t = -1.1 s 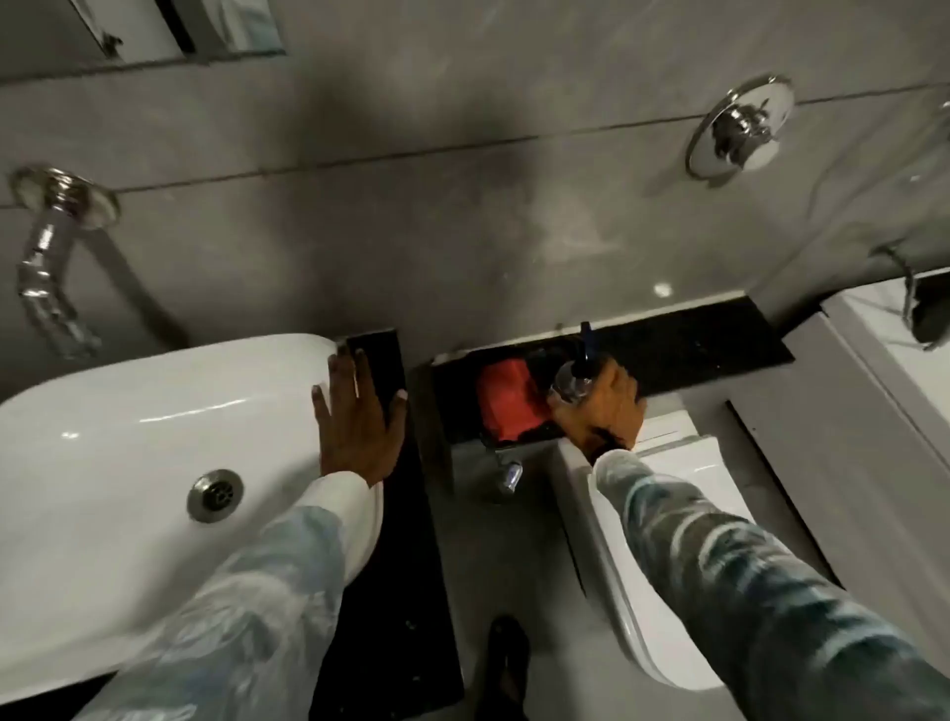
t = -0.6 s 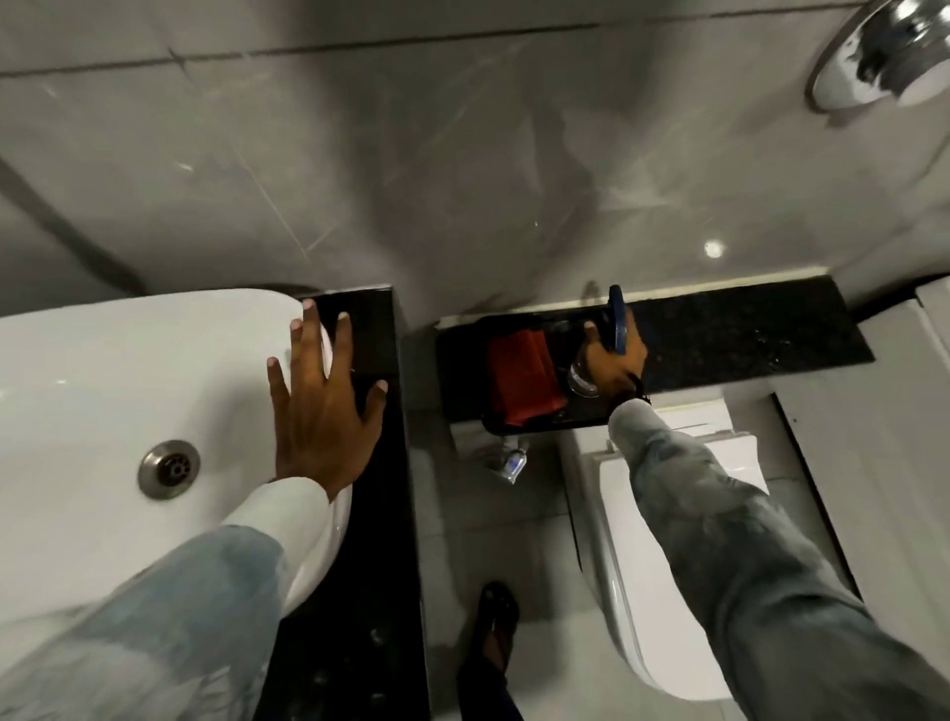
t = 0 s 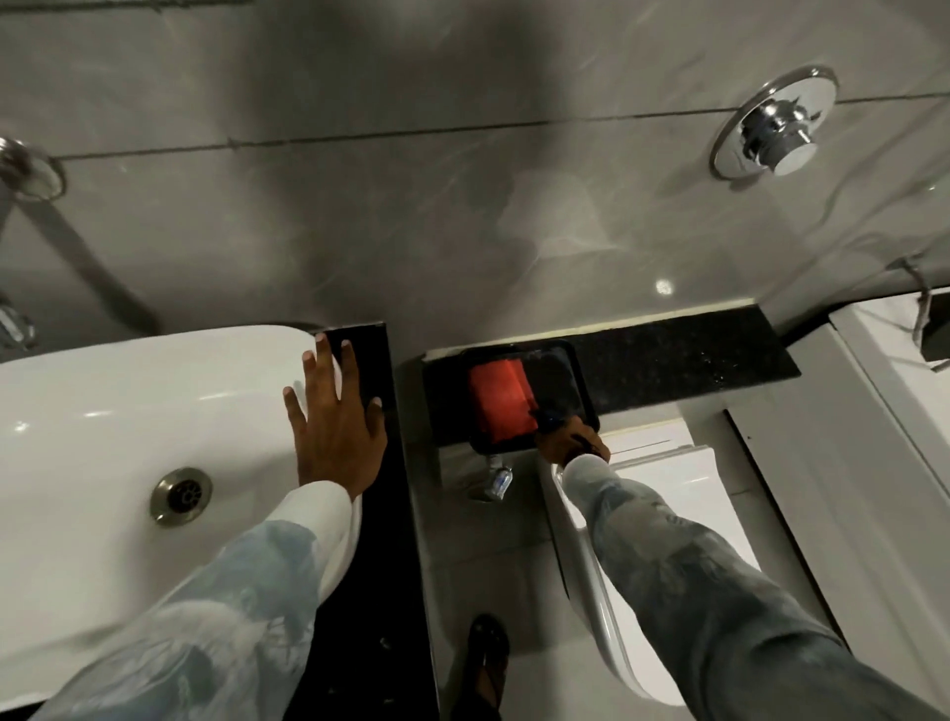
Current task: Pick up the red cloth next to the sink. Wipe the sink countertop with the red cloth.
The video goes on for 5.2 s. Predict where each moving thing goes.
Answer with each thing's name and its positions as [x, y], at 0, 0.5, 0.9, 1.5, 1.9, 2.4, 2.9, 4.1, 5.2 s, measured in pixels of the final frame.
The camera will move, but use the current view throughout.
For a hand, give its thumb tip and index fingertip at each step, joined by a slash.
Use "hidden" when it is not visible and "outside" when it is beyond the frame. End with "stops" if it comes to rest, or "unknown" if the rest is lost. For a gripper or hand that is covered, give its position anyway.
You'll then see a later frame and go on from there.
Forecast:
red cloth: [503, 398] [503, 398] [503, 398] [503, 398] [506, 398] [503, 392] [455, 624] [391, 682] outside
clear spray bottle with blue nozzle: [561, 443] [571, 404] [570, 376] stops
left hand: [374, 401]/[341, 349] [378, 398]/[343, 345] [378, 398]/[343, 342] [443, 407]/[438, 370] [486, 381]/[480, 373] [479, 367]/[476, 354] [418, 581]/[436, 543] [425, 716]/[400, 652] outside
right hand: [540, 433]/[556, 432] [568, 378]/[579, 366] [565, 359]/[581, 352] [521, 400]/[539, 417] [515, 415]/[535, 411] [500, 418]/[522, 412] [445, 661]/[475, 658] [245, 575]/[251, 492] [125, 625]/[183, 510]

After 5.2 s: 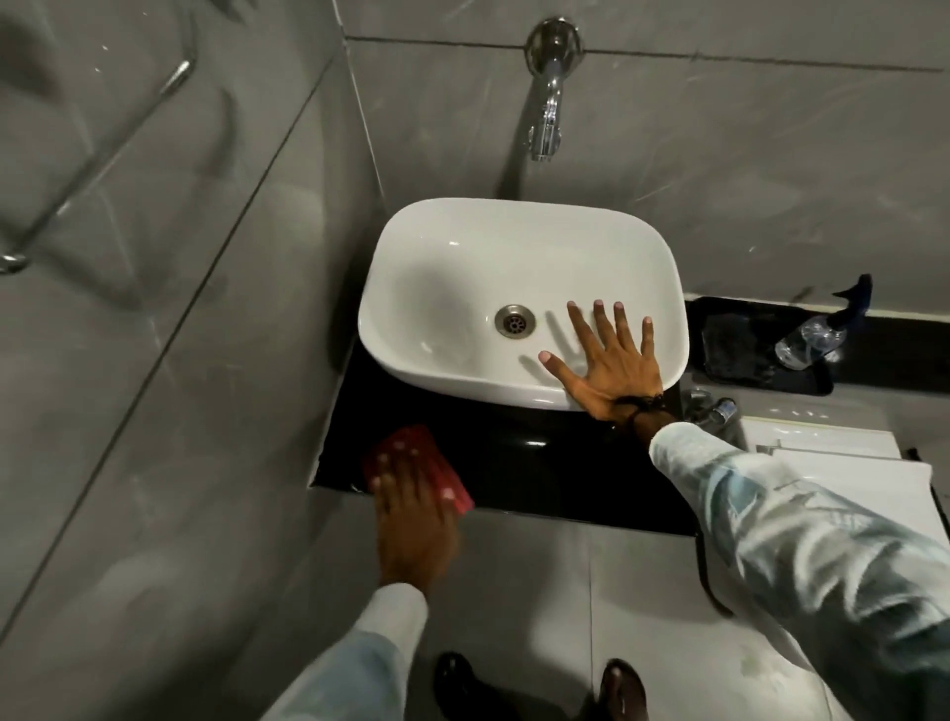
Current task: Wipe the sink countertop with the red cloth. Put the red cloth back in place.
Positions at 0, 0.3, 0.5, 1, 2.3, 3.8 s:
red cloth: [419, 467] [370, 459] [382, 486] [421, 469] [538, 527] [762, 339]
left hand: [438, 498]/[410, 469] [394, 479]/[358, 453] [418, 506]/[373, 490] [451, 490]/[408, 466] [507, 495]/[511, 492] [734, 315]/[741, 309]
right hand: [547, 354]/[577, 302] [549, 354]/[584, 302] [550, 354]/[586, 301] [555, 355]/[587, 307] [537, 566]/[539, 561] [758, 380]/[762, 376]

